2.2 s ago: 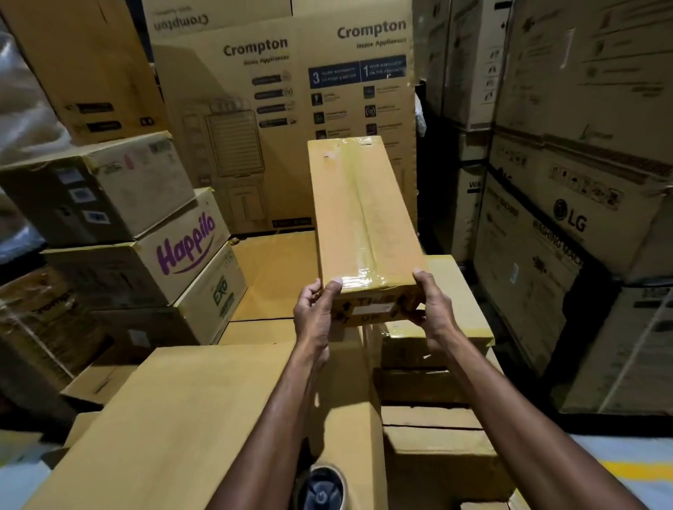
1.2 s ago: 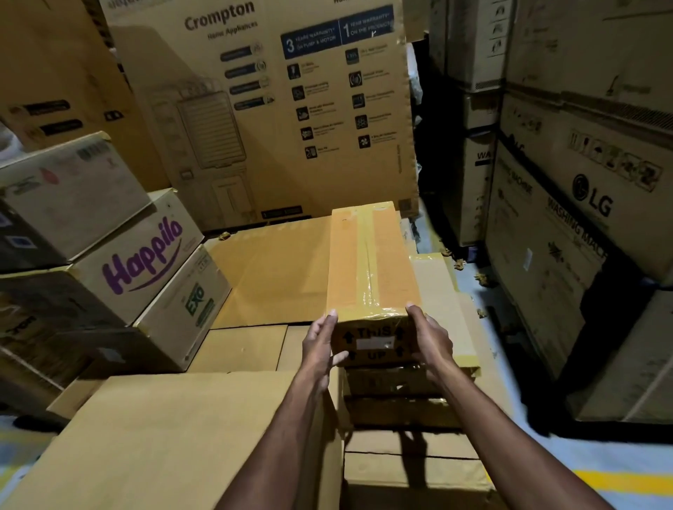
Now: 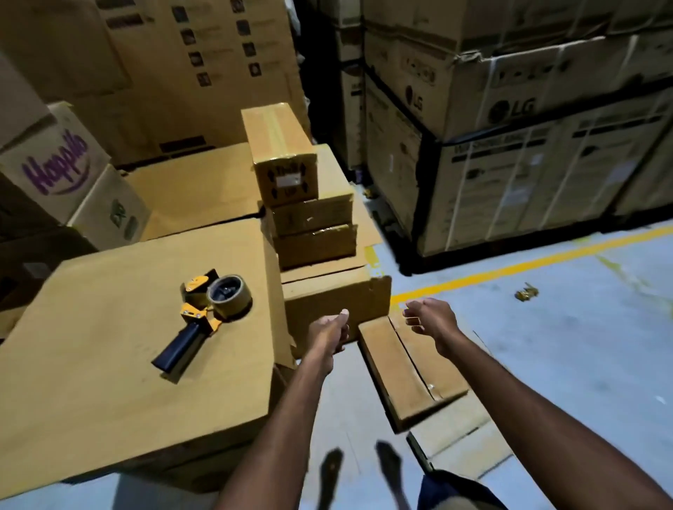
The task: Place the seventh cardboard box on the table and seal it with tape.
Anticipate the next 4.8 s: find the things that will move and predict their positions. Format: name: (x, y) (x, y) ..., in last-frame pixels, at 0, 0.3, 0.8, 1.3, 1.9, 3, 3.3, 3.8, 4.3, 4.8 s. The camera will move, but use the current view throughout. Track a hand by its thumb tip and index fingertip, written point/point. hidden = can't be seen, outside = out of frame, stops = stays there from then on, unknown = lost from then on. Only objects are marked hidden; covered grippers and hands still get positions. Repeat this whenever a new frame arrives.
flat pale cardboard box: (461, 440) (461, 440) (461, 440) (461, 440) (475, 442) (495, 362) (460, 269) (268, 201) (68, 251) (37, 305)
left hand: (347, 313)/(347, 323) (403, 363)/(398, 374) (465, 451)/(449, 446) (442, 443)/(428, 435) (451, 440)/(433, 426) (514, 326)/(506, 331) (511, 285)/(470, 264) (237, 316)/(223, 296) outside outside
right hand: (409, 306)/(407, 313) (470, 362)/(469, 367) (513, 462)/(515, 470) (465, 464)/(468, 470) (468, 463)/(465, 473) (634, 322)/(595, 350) (576, 288)/(543, 289) (370, 287)/(365, 239) (127, 351)/(149, 279) (24, 338)/(78, 308)

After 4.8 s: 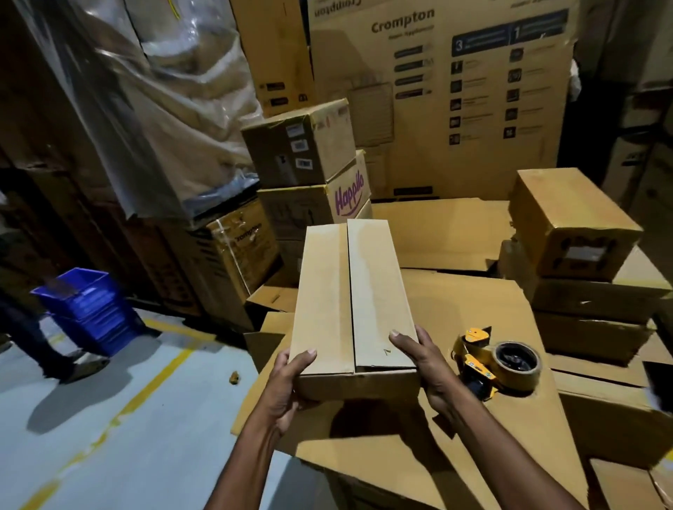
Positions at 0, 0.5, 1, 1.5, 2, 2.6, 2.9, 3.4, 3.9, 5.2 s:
flat pale cardboard box: (353, 305) (351, 334) (355, 337) (358, 337) (392, 343) (407, 353) (415, 353) stops
tape dispenser gun with tape roll: (489, 370) (489, 370) (488, 370) (451, 323) (449, 284) (441, 266) (412, 262) (401, 262) (390, 268) (392, 286)
left hand: (315, 355)/(310, 350) (316, 361)/(308, 344) (330, 341)/(311, 323) (325, 333)/(310, 328) (376, 357)/(348, 347) (377, 316)/(383, 295) (373, 313)/(379, 312) (342, 267)/(360, 283) (343, 275)/(344, 272) (344, 269)/(333, 275)
right hand: (386, 340)/(401, 325) (382, 351)/(396, 341) (452, 381)/(467, 400) (420, 355)/(421, 350) (435, 315)/(437, 315) (415, 284)/(412, 284) (385, 281)/(384, 283) (376, 280)/(376, 281) (367, 285)/(370, 289) (376, 298)/(382, 305)

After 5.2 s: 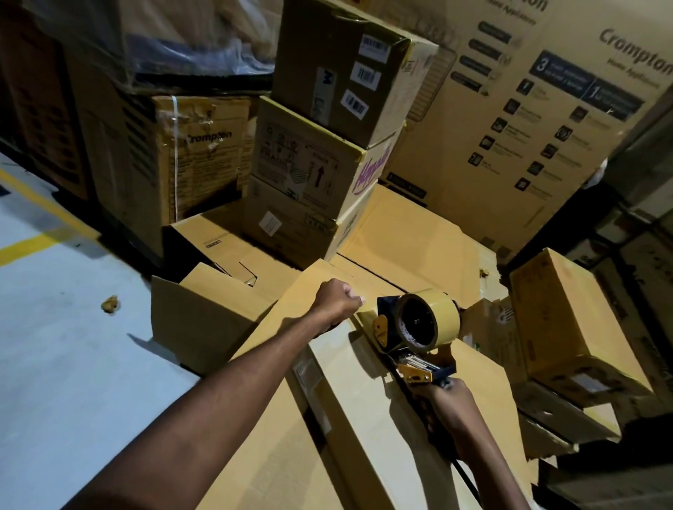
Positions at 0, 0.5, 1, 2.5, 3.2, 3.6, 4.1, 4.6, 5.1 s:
flat pale cardboard box: (394, 426) (394, 426) (394, 426) (402, 446) (389, 443) (387, 437) (364, 382) (363, 381) (380, 394)
tape dispenser gun with tape roll: (415, 352) (401, 358) (398, 360) (447, 433) outside (496, 507) (455, 429) (488, 484) (484, 488)
left hand: (362, 300)/(349, 306) (352, 307)/(345, 314) (337, 318)/(330, 306) (376, 381)/(383, 351) (387, 382)/(387, 358) (385, 374)/(384, 353) (384, 376)/(386, 353) (393, 373)/(384, 354) (462, 507)/(440, 431)
right hand: (410, 384)/(415, 399) (395, 389)/(401, 403) (390, 388)/(402, 404) (439, 465)/(462, 489) outside outside (459, 480)/(462, 489) outside outside

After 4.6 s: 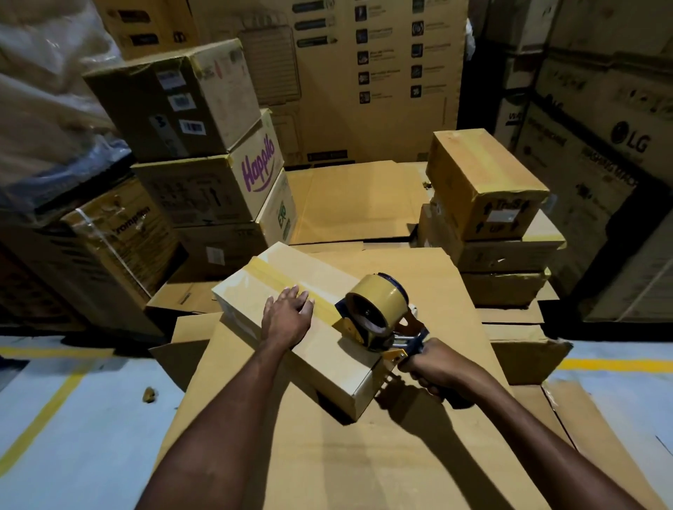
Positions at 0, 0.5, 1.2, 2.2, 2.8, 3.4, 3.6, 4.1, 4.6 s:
flat pale cardboard box: (310, 321) (313, 321) (318, 313) (324, 312) (321, 308) (318, 307) (317, 305) (306, 292) (306, 290)
tape dispenser gun with tape roll: (383, 328) (383, 331) (385, 335) (403, 361) (397, 369) (417, 383) (436, 375) (428, 354) (418, 357)
left hand: (309, 300)/(304, 291) (367, 353)/(354, 317) (352, 367)/(345, 308) (361, 369)/(356, 319) (364, 364)/(354, 314) (361, 366)/(350, 311) (353, 366)/(349, 311) (277, 358)/(302, 314) (282, 359)/(299, 316)
right hand: (402, 368)/(408, 371) (406, 372)/(409, 373) (410, 379)/(414, 385) (437, 417)/(430, 420) (403, 408)/(403, 408) (405, 426)/(421, 427) (417, 410)/(434, 413) (404, 367)/(416, 374) (396, 364)/(401, 415)

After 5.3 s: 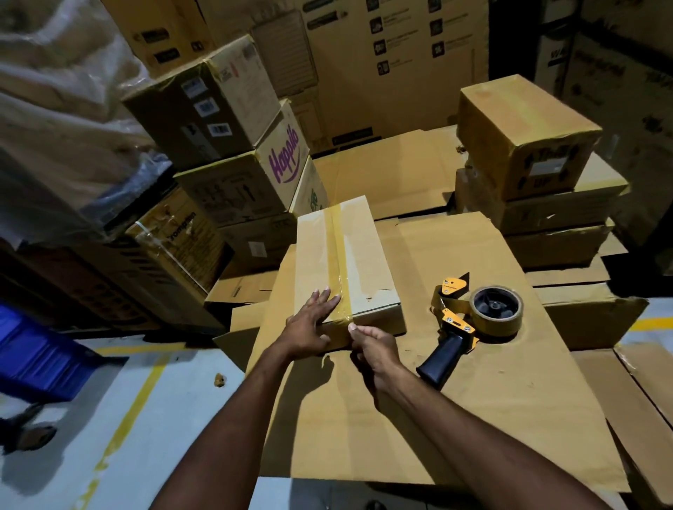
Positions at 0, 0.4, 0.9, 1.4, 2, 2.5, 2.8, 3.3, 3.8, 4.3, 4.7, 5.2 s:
left hand: (325, 341)/(339, 294) (328, 337)/(338, 295) (332, 321)/(339, 295) (345, 318)/(339, 294) (333, 331)/(336, 295) (343, 298)/(334, 280) (336, 280)/(307, 262) (327, 270)/(315, 269) (330, 249)/(303, 245) (331, 233)/(308, 230) (330, 230)/(309, 226) (331, 207)/(314, 213)
right hand: (348, 328)/(350, 334) (344, 325)/(348, 331) (345, 324)/(342, 333) (348, 327)/(350, 334) (353, 319)/(364, 339) (349, 295)/(370, 273) (341, 295)/(375, 270) (336, 261)/(378, 243) (340, 252)/(376, 236) (336, 232)/(373, 218) (335, 219)/(371, 205) (337, 215)/(373, 201)

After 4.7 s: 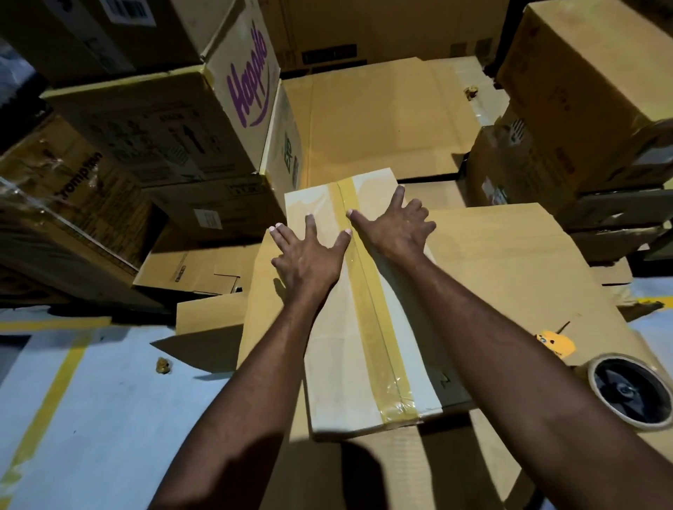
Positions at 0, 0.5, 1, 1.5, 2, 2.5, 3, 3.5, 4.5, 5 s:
flat pale cardboard box: (366, 300) (366, 300) (366, 300) (366, 300) (366, 300) (366, 300) (366, 300) (373, 313) (450, 360) (445, 428)
tape dispenser gun with tape roll: (594, 389) (594, 389) (594, 389) (594, 389) (594, 389) (594, 389) (574, 413) (593, 414) (606, 347) (414, 309)
left hand: (345, 230)/(305, 215) (339, 183)/(307, 186) (337, 204)/(317, 189) (349, 251)/(333, 229) (363, 273)/(341, 246) (414, 412)/(376, 347) (420, 428)/(391, 376) (537, 384)/(432, 360) (491, 455)/(445, 377) (326, 443)/(316, 418)
right hand: (353, 210)/(406, 189) (354, 202)/(407, 182) (355, 198)/(404, 183) (363, 247)/(397, 213) (393, 383)/(436, 312) (437, 436)/(439, 340) (595, 460)/(641, 463) (568, 462)/(578, 483) (648, 498)/outside (410, 433)/(446, 457)

